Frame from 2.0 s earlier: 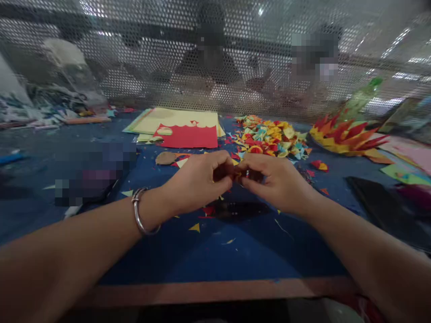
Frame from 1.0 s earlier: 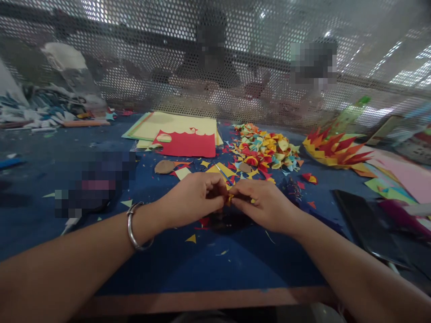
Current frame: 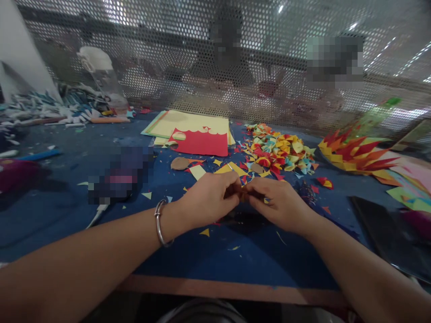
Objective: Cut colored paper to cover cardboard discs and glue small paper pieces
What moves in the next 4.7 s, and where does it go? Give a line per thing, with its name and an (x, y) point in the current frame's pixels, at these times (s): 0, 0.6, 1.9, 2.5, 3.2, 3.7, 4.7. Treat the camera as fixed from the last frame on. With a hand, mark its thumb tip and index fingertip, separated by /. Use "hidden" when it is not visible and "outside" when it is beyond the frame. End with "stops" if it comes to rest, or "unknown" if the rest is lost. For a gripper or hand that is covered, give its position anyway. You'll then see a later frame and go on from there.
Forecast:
left hand: (233, 196)/(237, 198) (237, 192)/(239, 194) (233, 194)/(238, 195) (230, 193)/(238, 195) (230, 195)/(238, 195) (234, 194)/(239, 195) (237, 190)/(236, 186)
right hand: (249, 196)/(244, 199) (249, 195)/(247, 198) (249, 194)/(246, 200) (250, 194)/(244, 198) (250, 193)/(244, 200) (249, 195)/(244, 198) (329, 217)/(326, 209)

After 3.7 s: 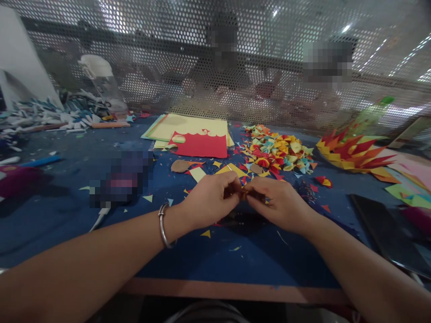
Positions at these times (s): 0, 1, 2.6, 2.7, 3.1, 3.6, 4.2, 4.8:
small yellow and red paper ornament: (243, 192) (242, 188) (247, 195) (247, 195) (248, 197) stops
blue hot glue gun: (323, 211) (329, 214) hidden (317, 223) (314, 223) stops
left hand: (234, 195)/(238, 196) (236, 191)/(236, 187) (237, 197)/(242, 196) (237, 197)/(243, 195) (237, 198)/(243, 197) stops
right hand: (249, 196)/(244, 199) (328, 216)/(325, 208) unknown

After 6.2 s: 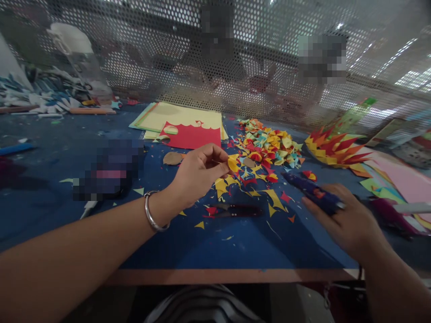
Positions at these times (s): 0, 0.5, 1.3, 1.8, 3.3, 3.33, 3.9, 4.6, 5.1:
small yellow and red paper ornament: (233, 163) (225, 154) (220, 149) (224, 154) (236, 181) (236, 181) (237, 185) (240, 177) (242, 174)
blue hot glue gun: (315, 192) (302, 201) stops
left hand: (233, 168)/(226, 162) (225, 156)/(221, 152) (217, 152)/(215, 149) (221, 157)/(219, 154) (227, 181)/(232, 179) (227, 182)/(232, 180) (227, 186)/(234, 186) (238, 179)/(232, 176) (237, 180)/(235, 178)
right hand: (306, 200)/(307, 198) (302, 208)/(298, 198) (247, 188)/(243, 190) (227, 201)/(228, 201) (250, 182)/(247, 184) (250, 182)/(247, 184) (247, 186)/(243, 187) (251, 177)/(247, 173) (249, 180)/(245, 173)

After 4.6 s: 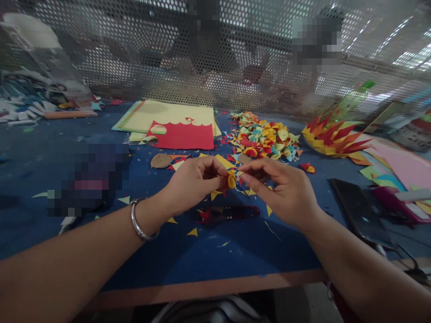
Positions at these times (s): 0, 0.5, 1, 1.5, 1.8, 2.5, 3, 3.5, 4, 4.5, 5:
small yellow and red paper ornament: (232, 179) (234, 175) (232, 176) (227, 169) (228, 169) (245, 169) (288, 134) (284, 133) (284, 133) hidden hidden
left hand: (230, 181)/(224, 177) (229, 182)/(227, 180) (228, 182)/(228, 181) (221, 172)/(219, 169) (224, 175)/(222, 173) (222, 178)/(213, 166) (218, 171)/(212, 165) (215, 169)/(210, 163) (215, 171)/(214, 168) (207, 163)/(211, 162) (199, 162)/(203, 160)
right hand: (244, 178)/(240, 173) (242, 181)/(237, 174) (241, 182)/(237, 177) (241, 177)/(240, 171) (236, 179)/(237, 180) (249, 173)/(249, 176) (291, 134)/(290, 139) (291, 127)/(291, 130) (259, 171)/(255, 164) (253, 152)/(252, 152) (266, 165)/(270, 165)

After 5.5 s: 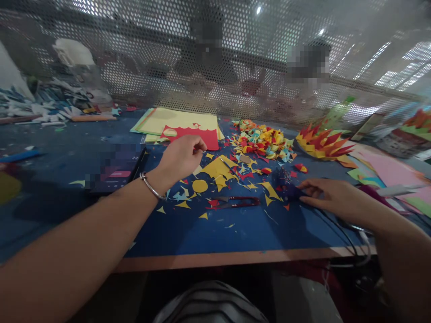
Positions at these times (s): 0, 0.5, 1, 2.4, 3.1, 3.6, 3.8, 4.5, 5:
yellow paper offcut: (218, 167) (218, 167) (218, 167) (218, 167) (222, 167) (222, 167) (221, 167) (222, 167) (220, 143)
left hand: (199, 151)/(203, 151) (211, 167)/(216, 167) (211, 168)/(215, 168) unknown
right hand: (299, 197)/(298, 192) (246, 160)/(249, 160) (244, 161)/(244, 160) (247, 164)/(248, 158) (237, 176)/(235, 170) (238, 179)/(235, 173) (240, 178)/(237, 172) (244, 175)/(243, 171) (246, 172)/(247, 170)

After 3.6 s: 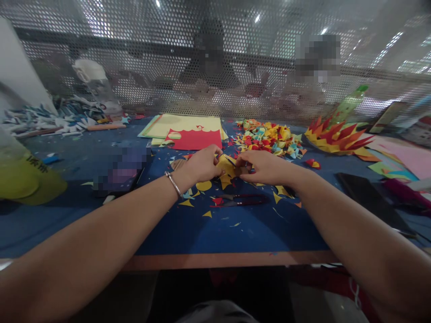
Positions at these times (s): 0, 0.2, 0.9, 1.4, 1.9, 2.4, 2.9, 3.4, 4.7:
yellow paper offcut: (226, 165) (225, 165) (226, 165) (222, 139) (231, 145) (221, 151) (212, 155) stops
red paper sheet with scalloped edge: (197, 140) (197, 140) (197, 140) (197, 140) (197, 140) (197, 140) (198, 139) (194, 106) (231, 115)
left hand: (222, 172)/(220, 157) (218, 167)/(218, 151) (220, 173)/(217, 157) (216, 153)/(216, 152) (231, 159)/(231, 162) unknown
right hand: (243, 175)/(240, 171) (245, 175)/(242, 169) (249, 171)/(248, 168) (252, 169)/(252, 167) (238, 153)/(241, 157) (245, 155)/(248, 158) (244, 158)/(247, 161) (238, 169)/(242, 170) (236, 144)/(243, 148)

